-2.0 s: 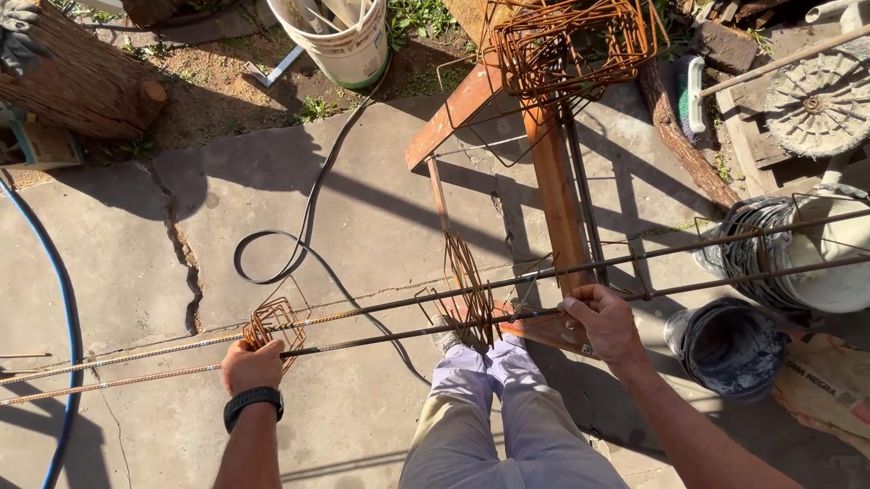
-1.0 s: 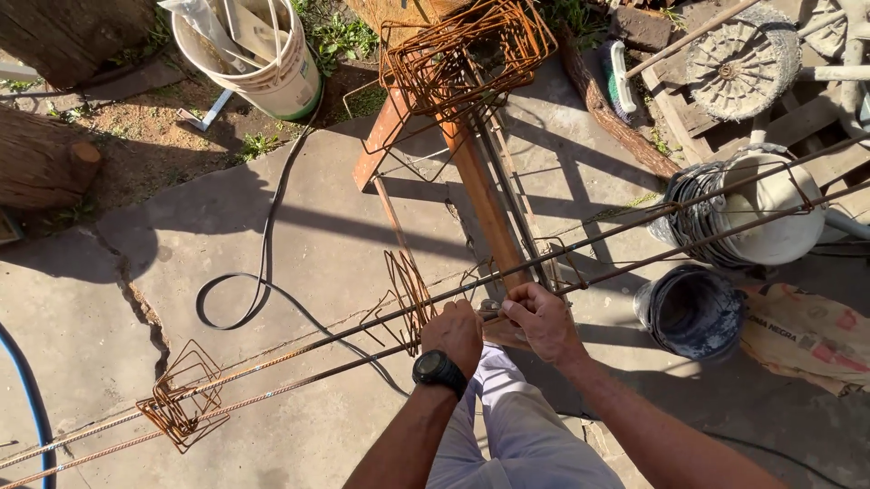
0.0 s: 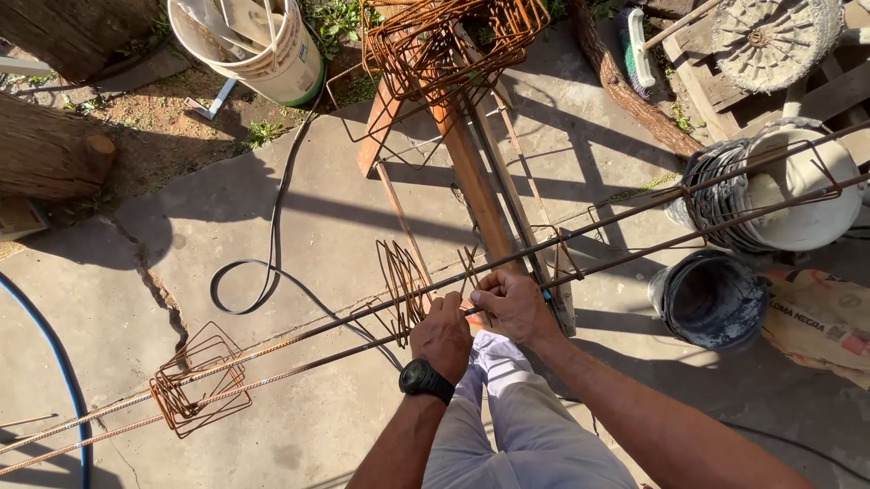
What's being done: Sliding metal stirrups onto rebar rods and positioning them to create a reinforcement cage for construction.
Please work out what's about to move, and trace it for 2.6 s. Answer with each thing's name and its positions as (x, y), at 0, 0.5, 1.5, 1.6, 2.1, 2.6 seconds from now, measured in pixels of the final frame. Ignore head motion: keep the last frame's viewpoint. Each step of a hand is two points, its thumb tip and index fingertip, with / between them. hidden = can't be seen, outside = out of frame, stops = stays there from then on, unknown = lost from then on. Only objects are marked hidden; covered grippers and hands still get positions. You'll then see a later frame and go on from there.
bunch of rusty rectangular stirrups: (404, 291) (404, 291) (404, 291) (404, 291) (413, 301) (391, 307)
left hand: (459, 316)/(461, 305) (449, 308)/(444, 301) (439, 338)/(427, 344) (391, 345)/(382, 346) (396, 330)/(393, 317) (388, 343)/(388, 327)
right hand: (472, 292)/(478, 289) (496, 302)/(496, 301) (482, 313)/(480, 310) (467, 325)/(470, 313) (420, 320)/(421, 309) (389, 326)/(387, 323)

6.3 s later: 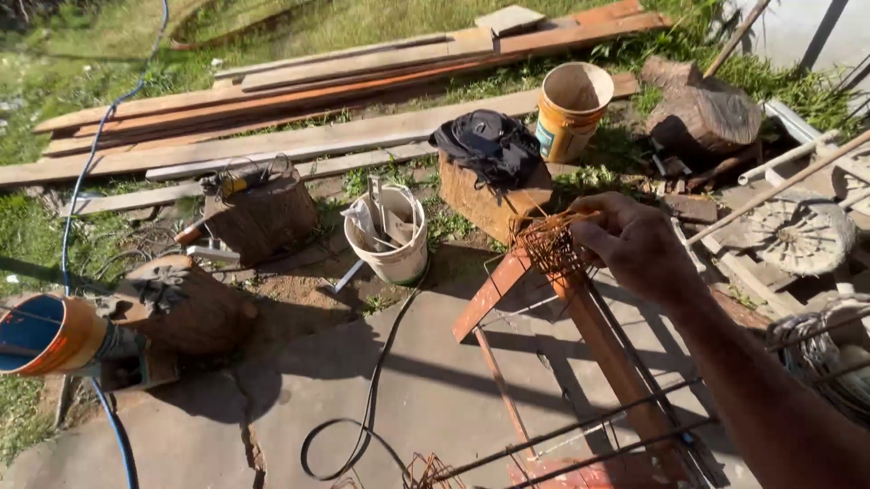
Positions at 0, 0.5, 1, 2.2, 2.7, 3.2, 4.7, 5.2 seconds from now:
single rusty wire stirrup: hidden (530, 481) (513, 477) hidden hidden (512, 466) stops
right hand: (575, 232)/(572, 216) outside outside (529, 424)/(525, 435) unknown

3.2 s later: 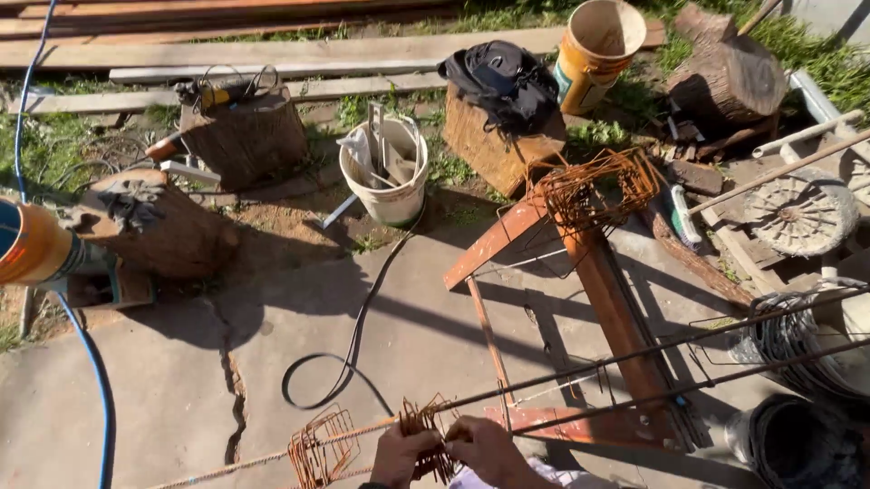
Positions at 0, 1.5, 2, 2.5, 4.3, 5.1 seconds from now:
bunch of rusty rectangular stirrups: (427, 437) (390, 461) (372, 463) (382, 460) hidden hidden
right hand: (452, 452)/(450, 449) outside/(417, 464) (450, 444)/(456, 438) (438, 443)/(447, 440) unknown

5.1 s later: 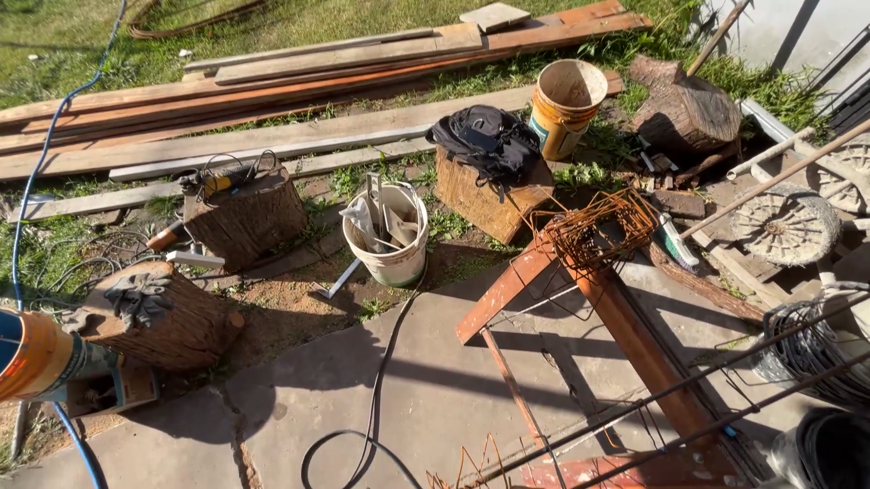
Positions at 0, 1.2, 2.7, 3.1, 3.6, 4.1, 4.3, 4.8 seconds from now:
single rusty wire stirrup: hidden (498, 476) (485, 471) (483, 471) (478, 481) (480, 480) (486, 478) (483, 486)

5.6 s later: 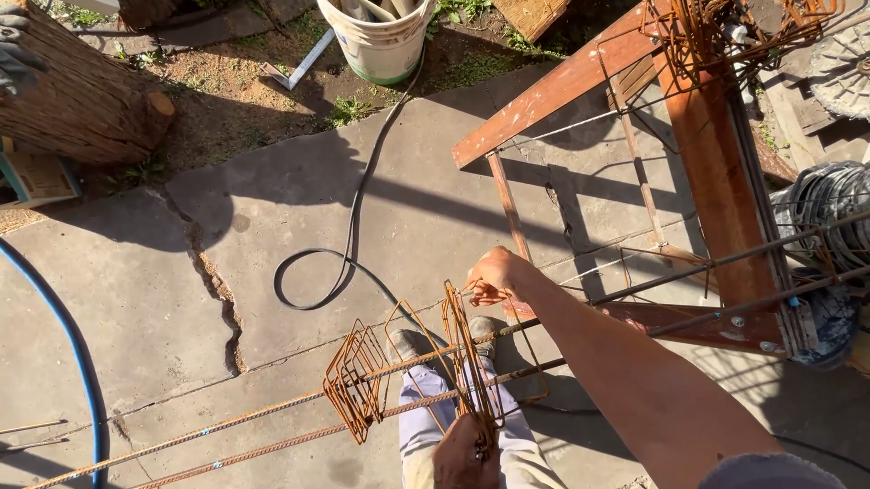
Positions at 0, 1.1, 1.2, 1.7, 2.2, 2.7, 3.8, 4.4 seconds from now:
bunch of rusty rectangular stirrups: (466, 367) (430, 382) (425, 384) (394, 395) (393, 401) (390, 400) (407, 398) (415, 389)
single rusty wire stirrup: (510, 333) (522, 317) (524, 316) (508, 318) (488, 322) (466, 353) (459, 355) (459, 355)
left hand: (491, 431)/(487, 432) (460, 421)/(453, 417) (454, 423)/(446, 418) (421, 432)/(407, 422) (422, 433)/(410, 414) (423, 445)/(414, 428) (431, 412)/(420, 396) (357, 413)/(336, 407)
right hand: (473, 284)/(482, 282) (525, 389)/(528, 388) (520, 392)/(526, 384) (512, 386)/(515, 381) (511, 390)/(521, 397) (480, 358)/(480, 350) (411, 439)/(428, 407) (404, 421)/(430, 391)

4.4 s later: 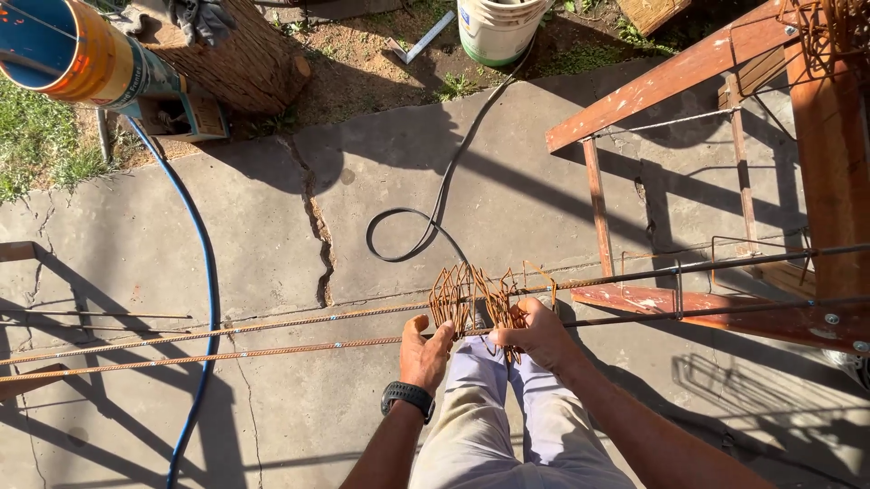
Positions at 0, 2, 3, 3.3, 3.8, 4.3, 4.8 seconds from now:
bunch of rusty rectangular stirrups: (503, 312) (250, 327) (240, 330) (254, 330) (246, 332) (242, 333) (250, 335)
single rusty wire stirrup: hidden hidden (239, 334) (253, 335) (332, 332) (411, 323) (419, 318)
left hand: (452, 322)/(432, 320) (163, 289)/(170, 280) (231, 343)/(239, 343) (263, 339)/(254, 337) (257, 342)/(252, 342) (248, 346)/(237, 346) (247, 354)/(243, 346)
right hand: (493, 333)/(513, 319) (238, 347)/(234, 337) (252, 348)/(259, 339) (268, 341)/(275, 333) (339, 354)/(343, 346) (430, 343)/(430, 334) (447, 340)/(452, 321)

